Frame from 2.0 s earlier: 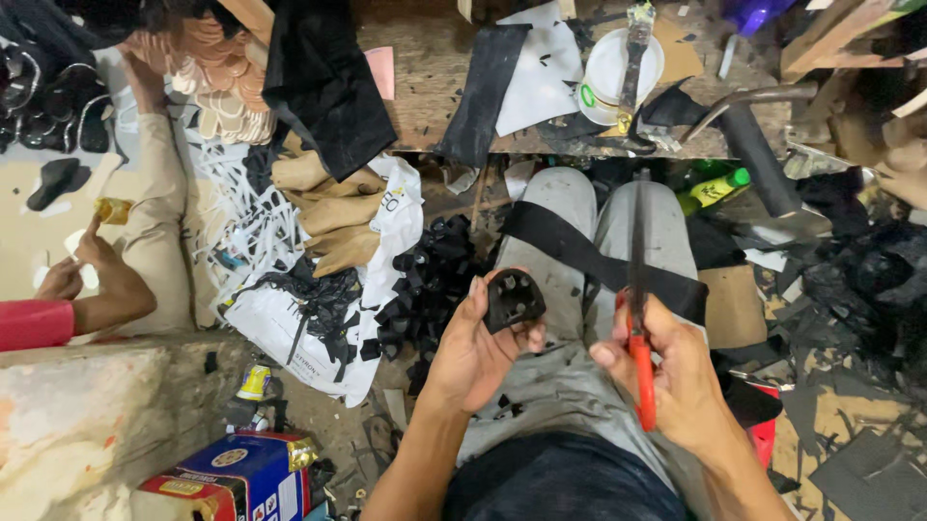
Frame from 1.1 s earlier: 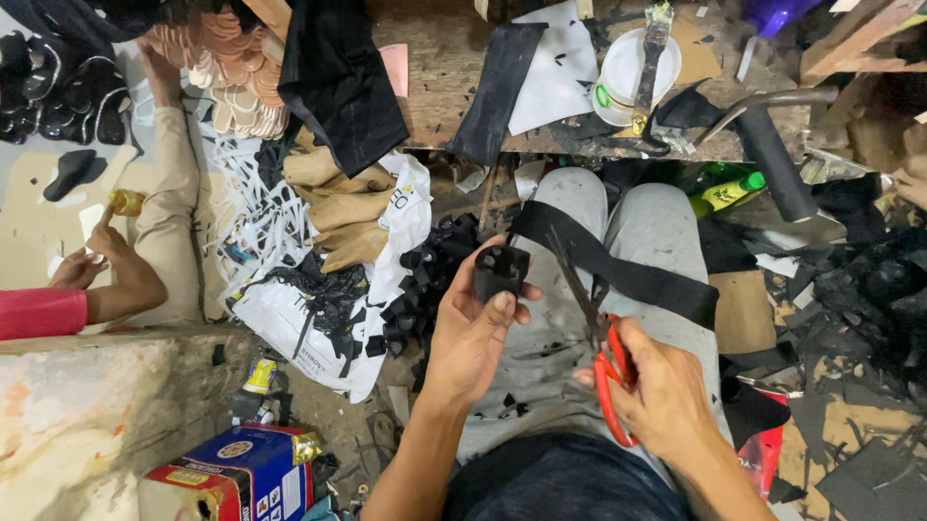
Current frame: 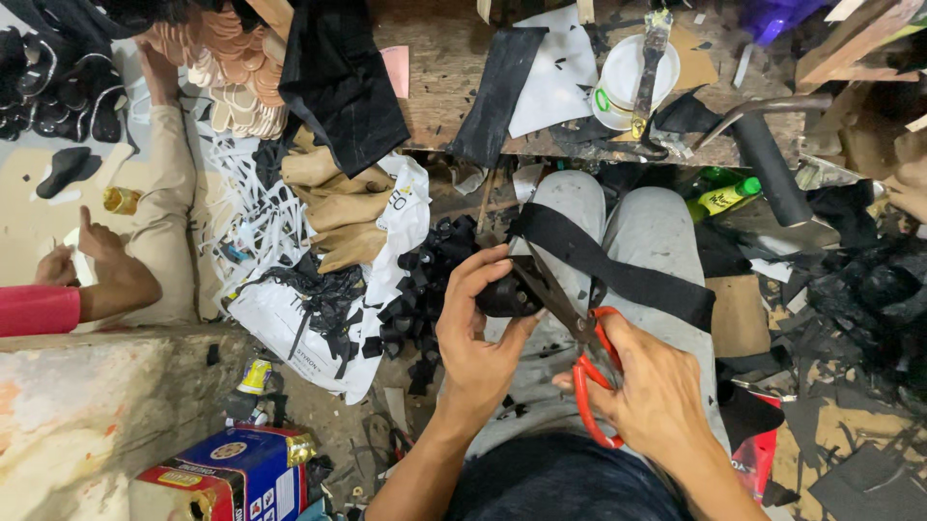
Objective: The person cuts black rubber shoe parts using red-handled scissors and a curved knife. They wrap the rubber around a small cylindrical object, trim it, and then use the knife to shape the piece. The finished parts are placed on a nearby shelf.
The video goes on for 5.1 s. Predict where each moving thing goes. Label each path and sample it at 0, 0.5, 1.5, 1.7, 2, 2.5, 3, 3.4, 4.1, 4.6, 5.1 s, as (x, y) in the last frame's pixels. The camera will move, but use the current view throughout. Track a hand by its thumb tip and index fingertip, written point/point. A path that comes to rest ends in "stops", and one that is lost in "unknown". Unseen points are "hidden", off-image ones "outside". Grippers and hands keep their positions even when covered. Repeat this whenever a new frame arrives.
red-handled scissors: (585, 333) (600, 330) (547, 405) stops
black wrapped heel block: (508, 288) (492, 279) (576, 343) (573, 332) (571, 328) (563, 312) (568, 314) (577, 324) (572, 312) (574, 310) (525, 310)
left hand: (541, 313)/(508, 263) (522, 305)/(480, 251) (575, 379)/(576, 309) (579, 364)/(569, 304) (585, 353)/(563, 303) (586, 343)/(545, 276) (586, 345)/(566, 291) (585, 364)/(583, 295) (585, 338)/(555, 287) (586, 343)/(571, 279) (570, 340)/(537, 283)
right hand: (556, 379)/(599, 319) (586, 364)/(613, 354) (600, 323)/(568, 310) (599, 321)/(563, 299) (589, 315)/(558, 292) (598, 316)/(576, 281) (590, 315)/(575, 278) (606, 311)/(580, 285) (604, 329)/(583, 282) (574, 345)/(586, 273) (613, 335)/(622, 277)

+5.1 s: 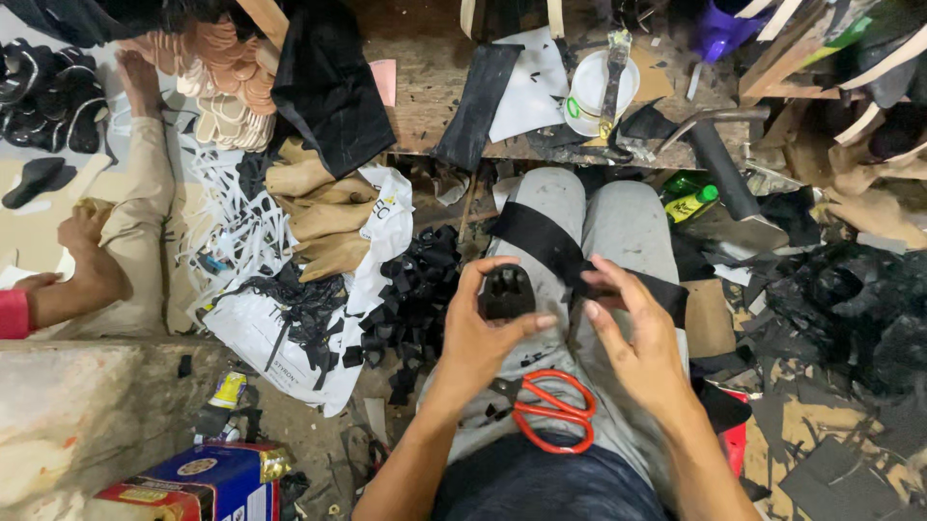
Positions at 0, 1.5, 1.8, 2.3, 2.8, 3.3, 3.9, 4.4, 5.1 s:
black wrapped heel block: (505, 292) (550, 190) (557, 180) (561, 180) (560, 181) (565, 194) stops
black-handled cobbler's hammer with curved head: (714, 155) (716, 156) (681, 215) (685, 236) (617, 226) (643, 225) (613, 220) (674, 246) (607, 229)
left hand: (547, 319)/(516, 266) (569, 208)/(551, 165) (572, 201)/(560, 152) (572, 201)/(561, 150) (569, 206)/(565, 155) (571, 218)/(570, 167) stops
right hand: (587, 315)/(594, 261) (710, 194)/(739, 174) (657, 254)/(677, 240) (634, 241)/(646, 233) (604, 251)/(616, 248) (613, 242)/(625, 246) (602, 240)/(616, 226) (620, 235)/(626, 239) (604, 248)/(620, 241)

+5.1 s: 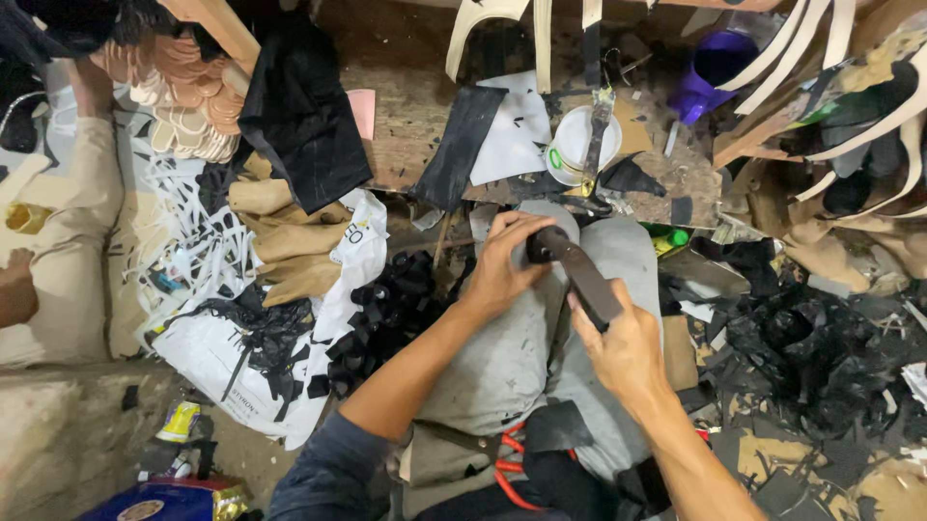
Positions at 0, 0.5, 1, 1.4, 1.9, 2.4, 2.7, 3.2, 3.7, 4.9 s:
black wrapped heel block: (543, 245) (548, 247) (539, 246) (548, 245) (549, 245) (548, 246) (549, 244) (548, 244) (544, 244) (524, 232)
black-handled cobbler's hammer with curved head: (588, 292) (634, 310) (583, 287) (602, 288) (601, 323) (609, 297) (611, 286) (608, 282) (617, 290) (687, 293)
left hand: (549, 269)/(552, 221) (552, 270)/(552, 223) (550, 268)/(553, 219) (548, 270)/(555, 221) (549, 271)/(556, 221) (553, 269)/(555, 220) (544, 267)/(551, 221) (552, 268)/(550, 219) (550, 265)/(548, 218) (542, 265)/(526, 201)
right hand: (583, 305)/(599, 297) (589, 305)/(595, 290) (578, 304)/(600, 298) (584, 307)/(595, 302) (584, 324)/(594, 320) (584, 306)/(594, 303) (587, 291)/(601, 277) (583, 296)/(595, 287) (595, 296)/(601, 302) (648, 304)/(644, 317)

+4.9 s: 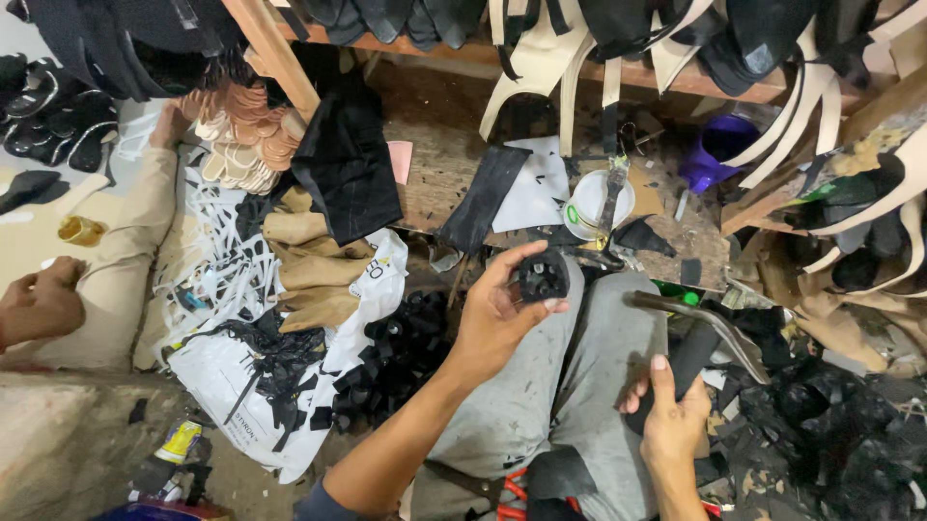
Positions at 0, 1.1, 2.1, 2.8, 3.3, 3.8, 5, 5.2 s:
black wrapped heel block: (540, 276) (554, 287) (557, 300) stops
black-handled cobbler's hammer with curved head: (695, 350) (686, 351) (676, 353) (636, 363) (664, 401) (597, 337) (603, 343) (621, 359)
left hand: (556, 309)/(544, 249) (565, 321)/(552, 260) (566, 329)/(564, 275) (558, 318)/(545, 272) (561, 321)/(558, 273) stops
right hand: (656, 358)/(652, 371) (649, 363)/(650, 371) (640, 365)/(647, 375) (603, 370)/(614, 371) (601, 370)/(617, 356) (582, 347)/(596, 340) (584, 353)/(595, 360) (584, 345)/(591, 346)

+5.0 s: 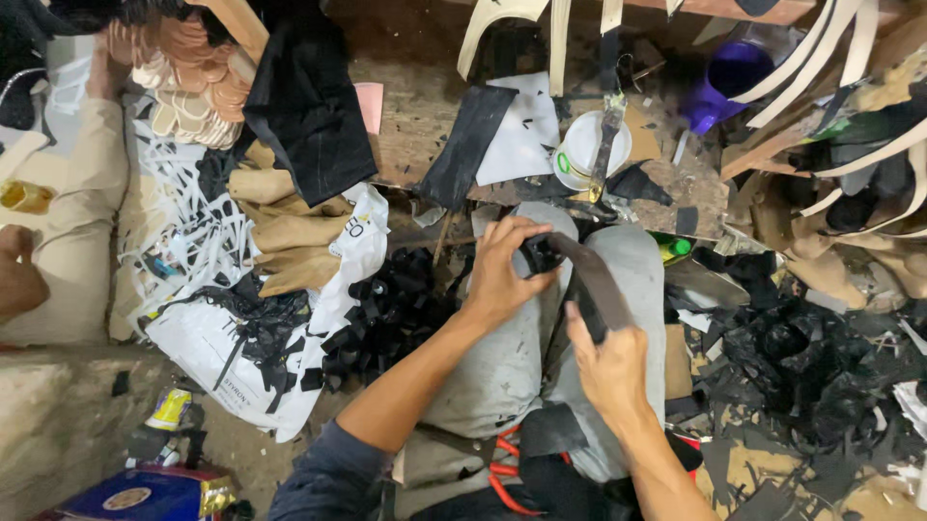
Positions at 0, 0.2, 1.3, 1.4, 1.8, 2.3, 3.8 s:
black wrapped heel block: (540, 253) (543, 253) (537, 284) (526, 278) (532, 288) (511, 282) (535, 262)
black-handled cobbler's hammer with curved head: (595, 301) (614, 318) (621, 384) (625, 380) (585, 392) (613, 382) (625, 341)
left hand: (554, 274)/(549, 227) (554, 275)/(549, 229) (544, 311)/(541, 251) (548, 306)/(529, 241) (541, 319)/(552, 262) (538, 309)/(533, 248) (553, 288)/(530, 210)
right hand: (576, 312)/(586, 318) (576, 305)/(583, 305) (584, 387)/(594, 379) (591, 385)/(601, 378) (559, 385)/(575, 372) (573, 382)/(587, 372) (574, 327)/(580, 317)

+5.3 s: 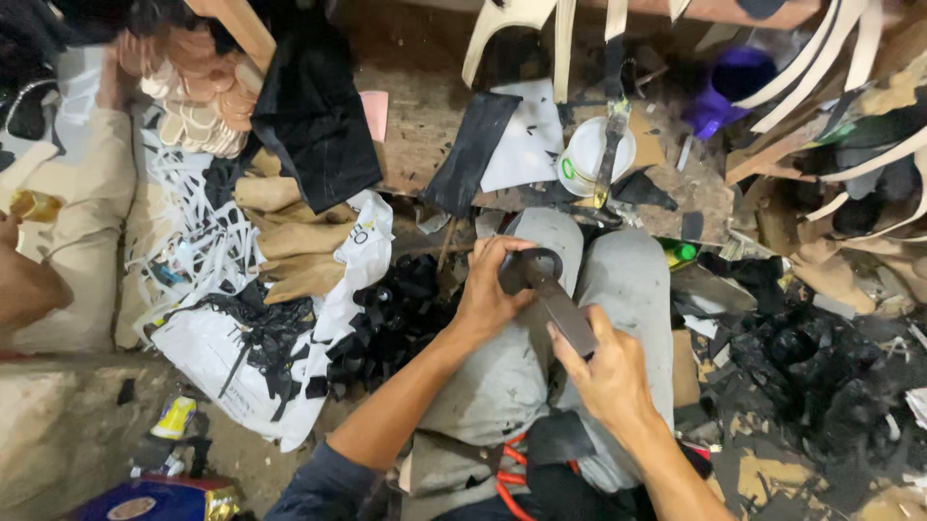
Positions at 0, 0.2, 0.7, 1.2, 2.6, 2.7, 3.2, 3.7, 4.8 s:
red-handled scissors: (495, 459) (495, 459) (495, 459) (495, 459) (495, 459) (495, 459) (495, 459) (495, 459) (610, 384)
black-handled cobbler's hammer with curved head: (568, 318) (620, 337) (722, 393) (652, 346) (676, 201) stops
long black rubber strip: (559, 437) (559, 437) (559, 437) (559, 437) (559, 437) (559, 437) (574, 434) (627, 371) (502, 308)
left hand: (539, 294)/(532, 249) (548, 290)/(526, 244) (542, 301)/(519, 247) (538, 303)/(517, 244) (371, 355)/(363, 356) (382, 352)/(377, 345) (492, 360)/(501, 328) (614, 404)/(610, 341) (470, 278)/(473, 283)
right hand: (557, 334)/(579, 331) (587, 343)/(594, 337) (655, 383)/(659, 368) (589, 331)/(598, 315) (621, 287)/(623, 270) (597, 338)/(591, 315) (589, 413)/(579, 381) (639, 340)/(657, 302) (599, 404)/(596, 380)

